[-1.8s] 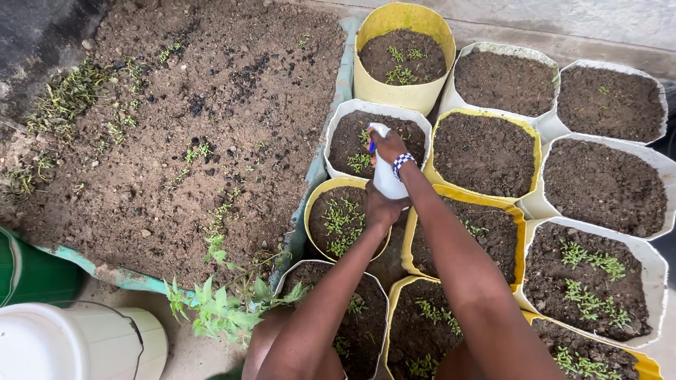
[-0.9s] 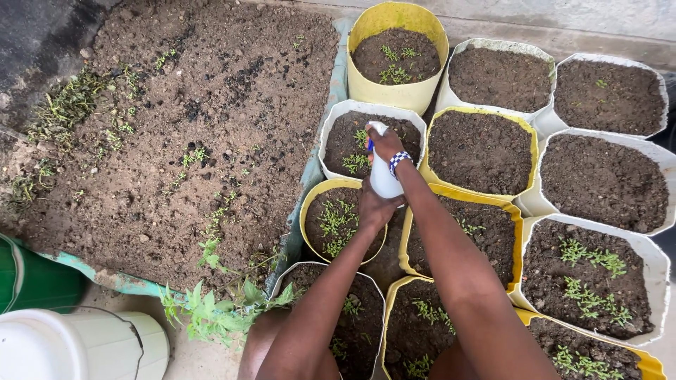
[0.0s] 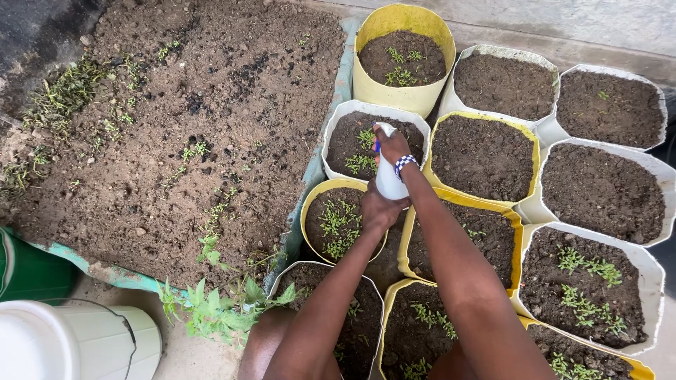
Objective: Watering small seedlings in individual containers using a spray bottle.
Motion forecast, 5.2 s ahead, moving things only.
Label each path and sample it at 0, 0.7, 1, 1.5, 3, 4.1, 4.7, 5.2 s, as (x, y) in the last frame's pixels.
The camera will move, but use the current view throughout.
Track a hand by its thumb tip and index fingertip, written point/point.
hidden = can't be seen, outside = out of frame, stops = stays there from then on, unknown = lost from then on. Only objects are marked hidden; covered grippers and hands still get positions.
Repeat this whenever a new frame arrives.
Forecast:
white spray bottle with blue trigger: (390, 173) (390, 173) (391, 173) (396, 174) (401, 174) (405, 173) (452, 200) (456, 229)
left hand: (414, 201)/(381, 180) (416, 199)/(386, 178) (416, 201)/(384, 179) (417, 205)/(386, 180) (419, 208)/(392, 183) (421, 208)/(396, 184) (411, 179)/(410, 164) (412, 169)/(409, 150)
right hand: (373, 125)/(376, 144) (375, 125)/(377, 144) (377, 125)/(378, 141) (386, 127)/(385, 143) (401, 127)/(395, 143) (406, 125)/(401, 143) (450, 140)/(446, 163) (429, 172)/(431, 193)

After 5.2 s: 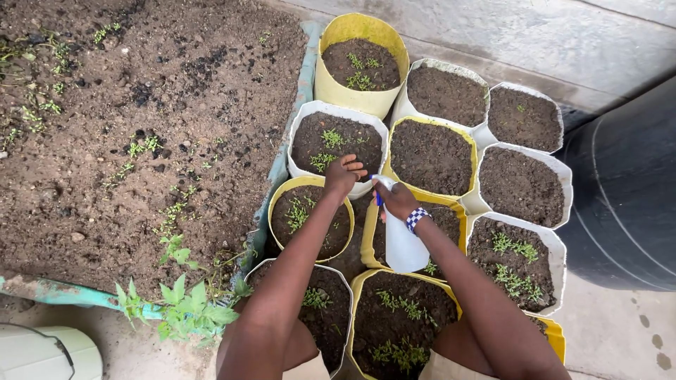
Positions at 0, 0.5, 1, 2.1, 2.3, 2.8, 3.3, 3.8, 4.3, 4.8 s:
white spray bottle with blue trigger: (400, 230) (391, 223) (398, 218) (400, 209) (400, 204) (395, 200) (395, 199) (393, 209) stops
left hand: (358, 174)/(355, 157) (333, 188)/(334, 183) (347, 220)/(348, 213) (342, 229)/(345, 224) (341, 232)/(346, 226) (338, 237)/(344, 226) (339, 238)/(345, 225) (340, 234)/(343, 222) (341, 231)/(344, 221) (345, 231)/(346, 217)
right hand: (374, 178)/(376, 197) (365, 179)/(372, 199) (372, 173)/(378, 195) (379, 163)/(384, 188) (381, 158)/(386, 178) (381, 154)/(387, 176) (381, 152)/(384, 176) (369, 163)/(373, 183) (365, 169)/(371, 190) (366, 163)/(370, 183)

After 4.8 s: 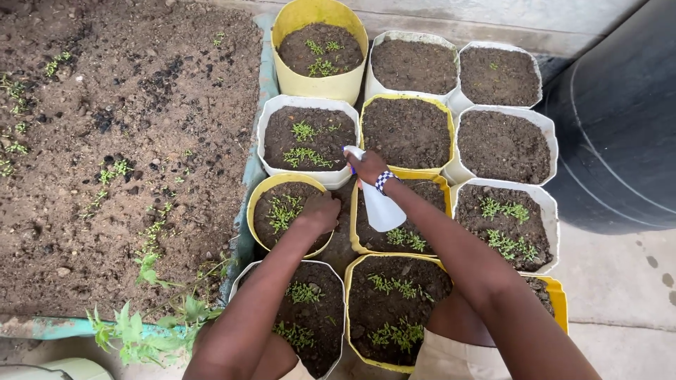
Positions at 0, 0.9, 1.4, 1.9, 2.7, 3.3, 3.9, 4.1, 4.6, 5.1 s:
white spray bottle with blue trigger: (376, 194) (381, 200) (380, 204) (373, 205) (382, 194) (389, 187) (451, 197) (457, 221) (423, 264) (401, 293)
left hand: (334, 223)/(333, 209) (327, 214)/(336, 212) (369, 260)/(382, 244) (370, 280)/(364, 263) (349, 266)/(354, 255) (349, 266)/(353, 250) (351, 250)/(357, 237) (350, 243)/(355, 233) (390, 295)/(375, 264) (418, 300)/(398, 284)
right hand: (345, 151)/(352, 172) (350, 157)/(359, 176) (345, 166)/(355, 183) (336, 168)/(347, 186) (351, 154)/(355, 171) (356, 150)/(368, 170) (439, 154)/(434, 158) (461, 172)/(454, 176) (401, 222)/(403, 225) (356, 257)/(363, 259)

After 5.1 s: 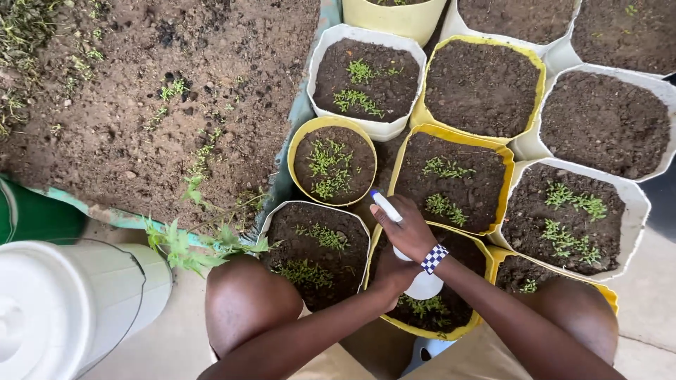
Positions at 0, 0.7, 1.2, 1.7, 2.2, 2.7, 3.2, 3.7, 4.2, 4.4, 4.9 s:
white spray bottle with blue trigger: (413, 253) (406, 211) (403, 208) (404, 210) (402, 210) (398, 206) (384, 193) (378, 200) (379, 211) stops
left hand: (429, 263)/(414, 242) (427, 213)/(416, 206) (424, 209)/(413, 207) (423, 214)/(409, 208) (421, 215)/(409, 211) (418, 212)/(404, 207) (400, 189)/(393, 191) (391, 192)/(387, 194) (391, 202)/(384, 207) stops
right hand: (373, 209)/(382, 210) (369, 167)/(375, 174) (371, 162)/(371, 166) (373, 163)/(376, 169) (371, 162)/(377, 174) (371, 156)/(375, 166) (344, 149)/(351, 160) (326, 159)/(337, 173) (324, 178)/(334, 190) stops

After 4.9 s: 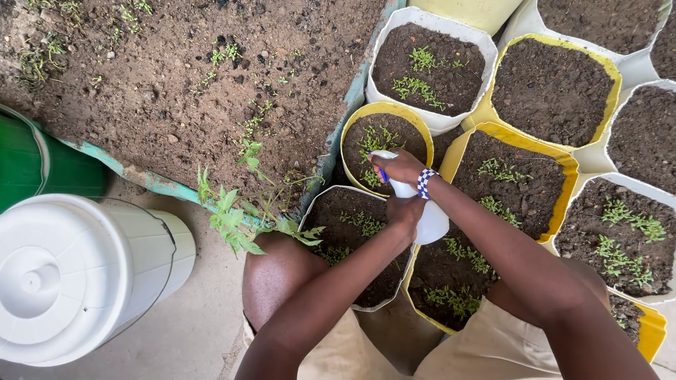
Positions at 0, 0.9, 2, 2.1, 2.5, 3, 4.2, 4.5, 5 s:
white spray bottle with blue trigger: (416, 199) (422, 207) (455, 235) (454, 235) (451, 234) (451, 234) (457, 226) (456, 225) (452, 221)
left hand: (431, 194)/(423, 199) (436, 196)/(424, 204) (464, 224)/(453, 227) (464, 226)/(453, 228) (466, 227)/(456, 229) (467, 228)/(451, 232) (477, 225)/(468, 224) (478, 226)/(467, 221) (474, 221)/(465, 218)
right hand: (369, 158)/(377, 171) (373, 169)/(371, 175) (405, 188)/(413, 201) (404, 189)/(411, 201) (399, 191)/(409, 202) (398, 191)/(407, 203) (411, 176)/(421, 190) (413, 175)/(420, 187) (416, 169)/(421, 178)

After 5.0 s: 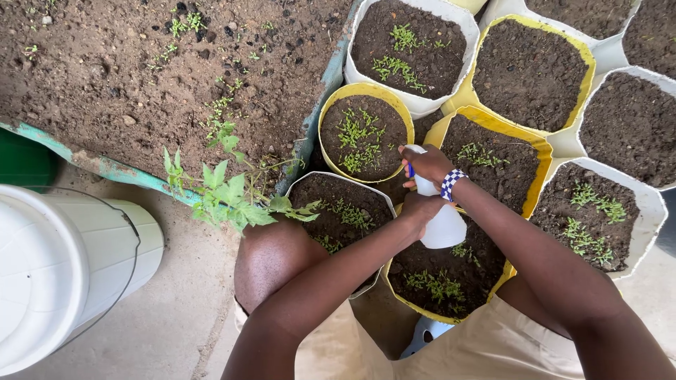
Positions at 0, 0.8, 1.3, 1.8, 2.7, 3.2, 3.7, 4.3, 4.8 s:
white spray bottle with blue trigger: (434, 202) (431, 192) (428, 184) (425, 176) (424, 174) (428, 180) (435, 182) (434, 179) (439, 196)
left hand: (456, 202)/(447, 199) (452, 197)/(443, 190) (449, 189)/(441, 179) (445, 179)/(438, 173) (444, 179)/(435, 172) (449, 189)/(433, 176) (458, 188)/(440, 176) (460, 185)/(434, 169) (461, 199)/(438, 173)
right hand: (399, 150)/(404, 159) (401, 140)/(406, 150) (400, 129)/(406, 140) (394, 125)/(392, 131) (395, 121)/(400, 135) (401, 125)/(402, 136) (406, 129)/(405, 138) (409, 133)/(404, 138) (401, 153)/(413, 152)

